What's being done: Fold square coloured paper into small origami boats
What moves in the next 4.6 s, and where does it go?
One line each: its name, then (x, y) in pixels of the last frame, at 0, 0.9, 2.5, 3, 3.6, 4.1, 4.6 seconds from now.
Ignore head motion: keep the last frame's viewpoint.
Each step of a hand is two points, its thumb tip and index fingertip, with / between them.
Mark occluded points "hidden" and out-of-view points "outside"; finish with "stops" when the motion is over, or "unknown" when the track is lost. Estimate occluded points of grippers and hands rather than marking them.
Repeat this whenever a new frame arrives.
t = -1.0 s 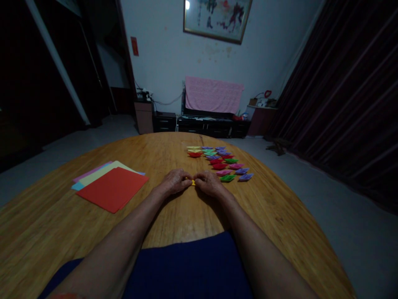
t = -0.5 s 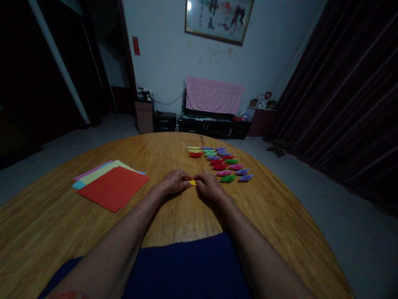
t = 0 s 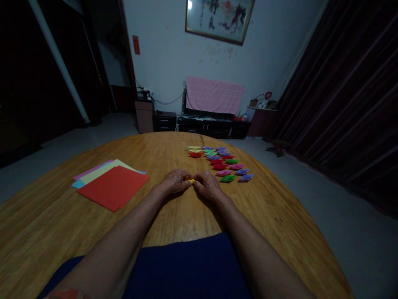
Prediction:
folded yellow origami paper: (192, 181) (191, 181) (190, 178) (189, 174) (189, 175) (190, 172) (194, 169)
right hand: (194, 181)/(194, 181) (196, 180)/(193, 180) (192, 182)/(192, 179) (192, 176)/(189, 175) (191, 177)/(191, 166) (192, 173)/(193, 169) (194, 172)/(194, 168)

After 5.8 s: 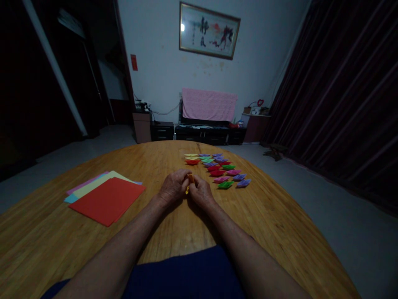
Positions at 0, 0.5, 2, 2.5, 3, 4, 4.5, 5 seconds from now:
folded yellow origami paper: (188, 186) (192, 179) hidden hidden (192, 180) (187, 181) (186, 184) (186, 186)
left hand: (188, 179)/(193, 176) (186, 180)/(192, 177) (190, 182)/(197, 166) (189, 184)/(196, 163) unknown
right hand: (189, 183)/(184, 182) (189, 181)/(187, 174) (186, 180)/(184, 172) (186, 178)/(184, 173) (187, 185)/(191, 168) (187, 182)/(183, 182) (187, 182)/(185, 183) (185, 185)/(184, 178)

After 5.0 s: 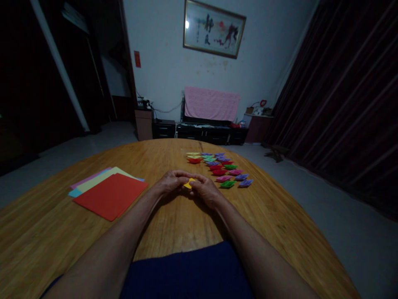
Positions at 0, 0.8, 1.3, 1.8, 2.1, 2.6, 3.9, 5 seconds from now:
folded yellow origami paper: (189, 184) (187, 187) (184, 191) stops
left hand: (192, 180)/(192, 177) (187, 185)/(188, 183) (182, 192)/(185, 192) (179, 194)/(179, 196) (181, 191)/(184, 192) (180, 189)/(183, 188) (179, 189)/(183, 183) (178, 191)/(180, 192)
right hand: (188, 182)/(186, 176) (190, 191)/(187, 184) (190, 194)/(183, 195) (188, 191)/(185, 193) (189, 189)/(185, 193) (189, 186)/(185, 186) (188, 186)/(185, 187) (186, 191)/(187, 186)

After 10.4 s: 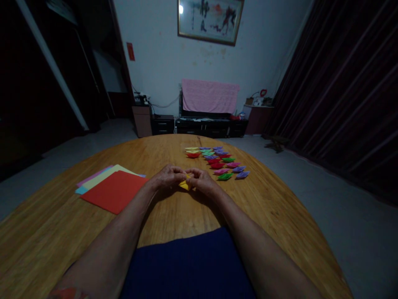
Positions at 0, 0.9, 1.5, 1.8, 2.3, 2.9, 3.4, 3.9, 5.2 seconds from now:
folded yellow origami paper: (185, 183) (187, 174) (186, 175) (187, 172) (188, 171) (190, 173) (185, 179) (183, 182) (186, 182)
left hand: (188, 179)/(186, 177) (186, 175)/(183, 177) (187, 176)/(183, 178) (187, 173)/(182, 175) (187, 172)/(184, 172) (188, 173)/(186, 173) (182, 182)/(183, 183) (179, 185)/(180, 187) (182, 183)/(180, 187)
right hand: (186, 181)/(185, 174) (190, 174)/(191, 167) (187, 174)/(190, 169) (187, 172)/(190, 167) (187, 174)/(189, 165) (188, 176)/(186, 170) (186, 181)/(185, 180) (188, 185)/(183, 185) (190, 181)/(186, 180)

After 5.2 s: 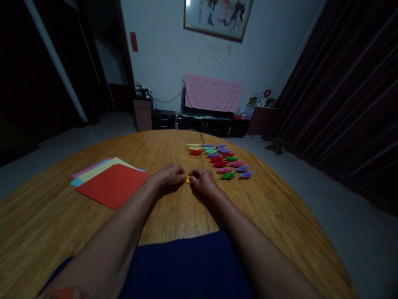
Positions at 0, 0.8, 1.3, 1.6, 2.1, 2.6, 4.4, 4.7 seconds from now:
folded yellow origami paper: (188, 179) (188, 179) (186, 179) (188, 179) (191, 180) (188, 176) (190, 178) (191, 169)
left hand: (184, 180)/(182, 183) (184, 178)/(182, 182) (183, 176)/(182, 177) (184, 179)/(185, 180) (184, 179)/(190, 180) (184, 180)/(191, 180) unknown
right hand: (192, 178)/(188, 177) (192, 177)/(190, 177) (192, 176)/(189, 177) (192, 176)/(189, 177) (196, 174)/(191, 171) (189, 178)/(188, 168) (191, 180)/(187, 174) (190, 173)/(189, 163)

